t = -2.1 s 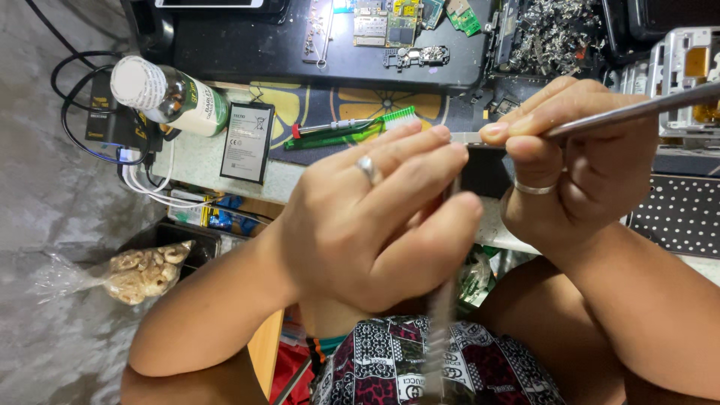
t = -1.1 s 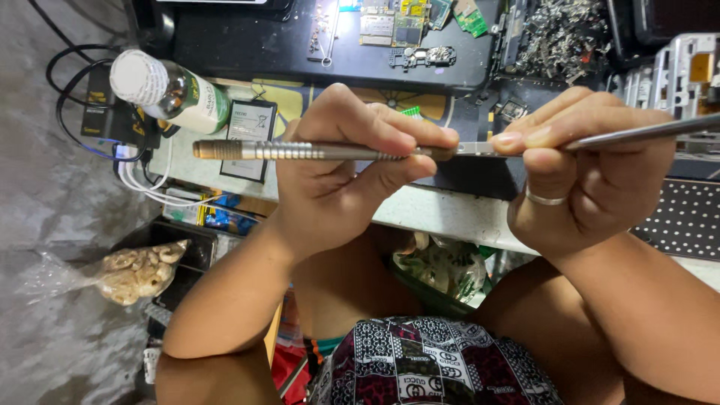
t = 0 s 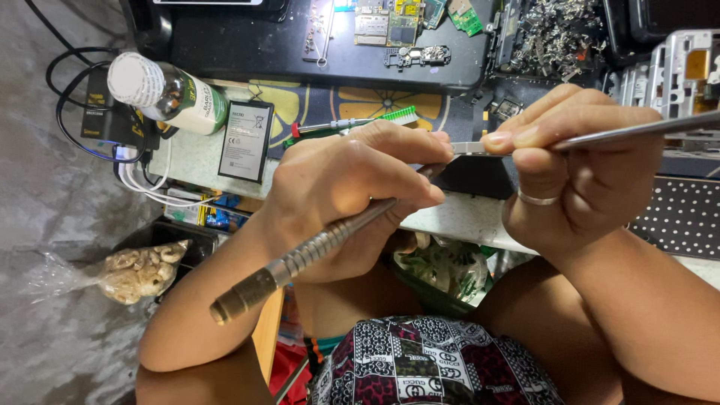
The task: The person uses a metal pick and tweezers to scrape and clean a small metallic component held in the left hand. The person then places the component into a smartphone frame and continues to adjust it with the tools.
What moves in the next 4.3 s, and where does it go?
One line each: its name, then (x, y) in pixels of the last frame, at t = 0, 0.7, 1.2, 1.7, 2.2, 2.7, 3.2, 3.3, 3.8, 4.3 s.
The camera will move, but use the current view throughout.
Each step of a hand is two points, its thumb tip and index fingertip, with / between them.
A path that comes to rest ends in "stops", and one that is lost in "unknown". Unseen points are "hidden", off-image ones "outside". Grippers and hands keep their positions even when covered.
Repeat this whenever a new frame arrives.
metal craft knife with ribbed handle: (343, 231) (428, 204) (350, 191) (399, 250) (475, 235) (455, 196) (422, 158) (429, 142) (369, 158) (394, 156)
metal tweezers: (630, 133) (628, 137) (621, 132) (622, 149) (622, 142) (622, 133) (619, 140) (616, 133) (639, 124) (627, 158)
silver smartphone frame: (484, 164) (496, 176) (484, 172) (491, 178) (498, 182) (498, 171) (490, 175) (489, 172) (492, 168) (495, 174)
left hand: (440, 202)/(422, 180) (448, 221)/(446, 161) (428, 194)/(398, 171) (442, 207)/(437, 188) (467, 200)/(459, 175) (438, 190)/(444, 156) (461, 163)/(436, 152) (467, 160)/(440, 143) (466, 161)/(436, 159) (472, 169)/(438, 160)
right hand: (520, 158)/(543, 131) (519, 163)/(555, 132) (516, 165)/(539, 140) (519, 170)/(551, 136) (508, 168)/(540, 139) (521, 166)/(542, 139) (533, 164)/(561, 127) (534, 165)/(565, 127) (547, 159)/(567, 122) (531, 165)/(569, 131)

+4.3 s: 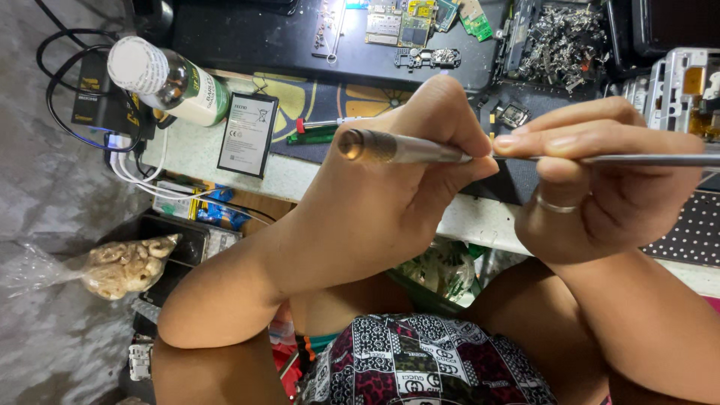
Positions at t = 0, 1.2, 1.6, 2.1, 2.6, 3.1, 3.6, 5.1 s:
metal craft knife with ribbed handle: (414, 149) (357, 151) (340, 156) (349, 251) (379, 279) (464, 263) (492, 254) (565, 117)
metal tweezers: (641, 160) (615, 136) (615, 137) (610, 138) (614, 137) (626, 134) (653, 143) (623, 132)
silver smartphone frame: (512, 171) (483, 161) (478, 163) (479, 169) (484, 171) (491, 168) (521, 177) (492, 175)
left hand: (492, 164)/(459, 153) (421, 158)/(397, 152) (382, 164)/(367, 149) (432, 210)/(413, 207) (439, 225)/(429, 211) (463, 213)/(469, 237) (488, 198)/(510, 165) (458, 161)/(498, 111)
right hand: (547, 163)/(583, 133) (534, 157)/(570, 123) (532, 154)/(567, 125) (520, 159)/(550, 135) (512, 156)/(538, 143) (511, 152)/(539, 141) (517, 164)/(543, 145) (512, 146)/(526, 136)

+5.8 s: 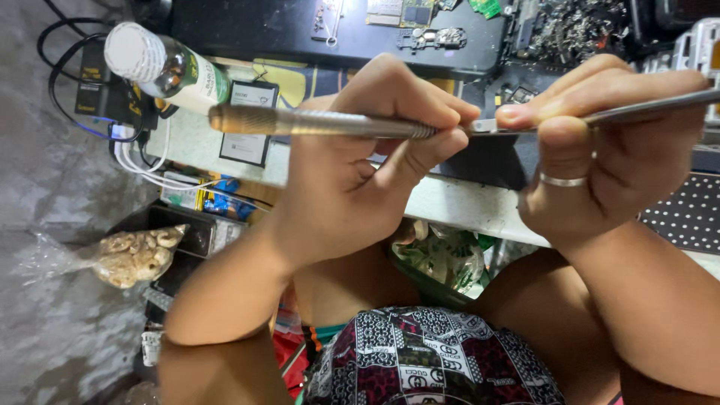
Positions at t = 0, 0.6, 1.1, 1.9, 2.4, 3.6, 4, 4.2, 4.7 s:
metal craft knife with ribbed handle: (349, 124) (334, 152) (508, 231) (548, 227) (398, 133) (352, 197) (368, 212) (381, 213) (549, 130)
metal tweezers: (647, 107) (654, 110) (694, 106) (699, 115) (656, 102) (642, 85) (639, 89) (637, 90) (675, 83)
silver smartphone frame: (495, 144) (496, 146) (520, 152) (523, 163) (490, 150) (498, 149) (499, 151) (501, 153) (509, 170)
left hand: (458, 140)/(440, 141) (412, 153)/(398, 134) (484, 154)/(505, 113) (489, 168)/(486, 144) (402, 156)/(390, 139) (460, 180)/(401, 160) (471, 187)/(428, 176) (480, 182)/(436, 177) (467, 168)/(491, 118)
right hand: (542, 139)/(584, 98) (558, 137)/(591, 100) (550, 135)/(569, 109) (553, 146)/(571, 116) (541, 131)/(556, 114) (533, 121)/(557, 111) (534, 119)/(553, 114) (532, 122)/(551, 116) (529, 120)/(547, 111)

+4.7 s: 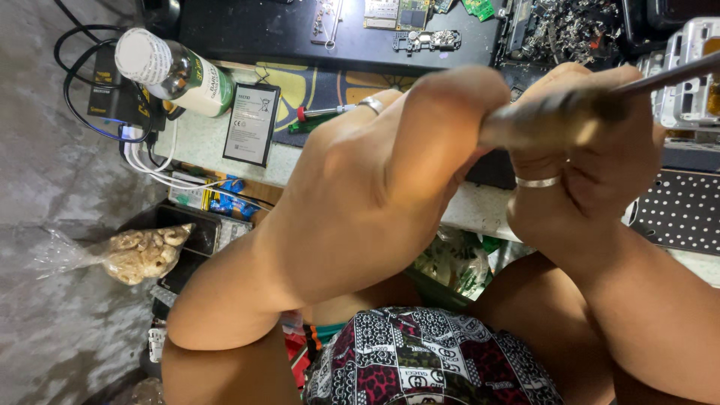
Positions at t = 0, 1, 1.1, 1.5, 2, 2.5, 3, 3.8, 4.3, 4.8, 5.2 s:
metal craft knife with ribbed handle: (523, 124) (522, 64) (520, 67) (446, 58) (394, 80) (415, 114) (397, 80) (378, 112) (360, 121) (364, 104) (366, 122)
metal tweezers: (658, 80) (629, 79) (622, 82) (624, 80) (633, 75) (637, 75) (699, 106) outside outside outside outside
silver smartphone frame: (493, 166) (485, 157) (483, 159) (481, 143) (488, 140) (502, 142) (519, 123) (535, 120) (528, 120) (528, 120) (528, 114)
left hand: (448, 163)/(464, 112) (473, 131)/(455, 79) (468, 133)/(461, 72) (459, 119)/(439, 46) (470, 112)/(431, 100) (487, 129)/(456, 115) (504, 99)/(475, 74) (485, 116)/(450, 92) (477, 114)/(435, 91) (484, 108)/(444, 92) (481, 119)/(438, 97)
right hand: (516, 117)/(535, 109) (504, 112)/(527, 108) (505, 114)/(527, 104) (522, 109)/(550, 96) (541, 109)/(572, 82) (536, 105)/(564, 93) (533, 104)/(583, 80) (571, 83)/(577, 92) (580, 89)/(585, 91) (582, 91)/(595, 91) (575, 92)/(597, 90)

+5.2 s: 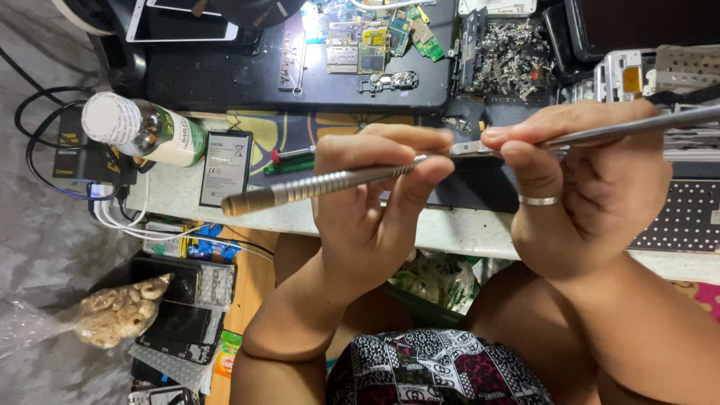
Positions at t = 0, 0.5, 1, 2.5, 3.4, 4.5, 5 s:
metal craft knife with ribbed handle: (338, 181) (335, 175) (352, 179) (387, 126) (385, 144) (356, 172) (328, 163)
metal tweezers: (630, 128) (623, 127) (633, 130) (618, 120) (599, 110) (638, 137) (644, 160)
silver smartphone frame: (480, 164) (477, 167) (487, 167) (484, 175) (471, 164) (493, 152) (484, 106)
left hand: (441, 171)/(400, 154) (436, 167)/(406, 147) (449, 171)/(418, 156) (461, 144)/(432, 137) (442, 150)/(421, 145) (427, 169)/(414, 151) (391, 153)/(375, 137)
right hand: (517, 144)/(536, 139) (507, 146)/(526, 141) (510, 145)/(530, 134) (515, 145)/(535, 145) (512, 148)/(531, 137) (536, 149)/(557, 133) (659, 114)/(631, 113)

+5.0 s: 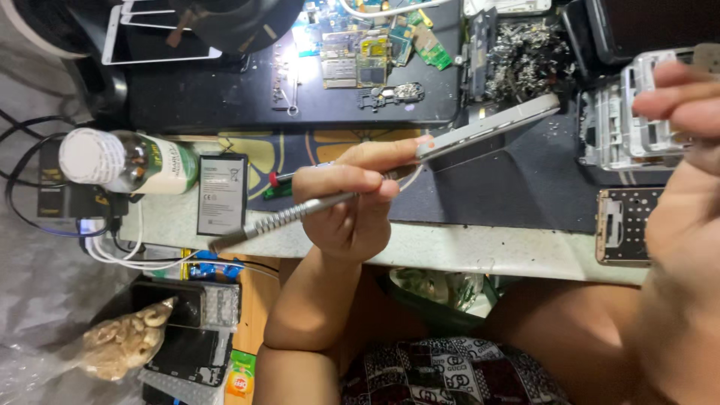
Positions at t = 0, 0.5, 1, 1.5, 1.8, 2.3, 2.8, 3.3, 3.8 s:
metal craft knife with ribbed handle: (315, 205) (323, 221) (336, 245) (382, 306) (367, 279) (363, 263) (360, 248) (357, 244) (356, 233)
metal tweezers: (677, 195) (678, 207) (672, 211) hidden hidden hidden (567, 301) (514, 296) (506, 271)
silver smartphone frame: (486, 133) (493, 148) (501, 160) (507, 181) (509, 179) (509, 173) (506, 169) (493, 166) (492, 161)
left hand: (385, 188)/(366, 171) (394, 201)/(374, 192) (413, 217)/(394, 211) (459, 256)/(427, 246) (451, 244)/(416, 229) (444, 229)/(407, 217) (440, 218)/(403, 206) (434, 213)/(398, 203) (426, 197)/(394, 195)
right hand: (688, 133)/(652, 127) (575, 155)/(591, 131) (576, 177)/(597, 143) (583, 182)/(607, 175) (595, 178)/(616, 194) (598, 185)/(616, 181) (554, 207)/(566, 168) (502, 195)/(521, 168) (506, 176)/(526, 158)

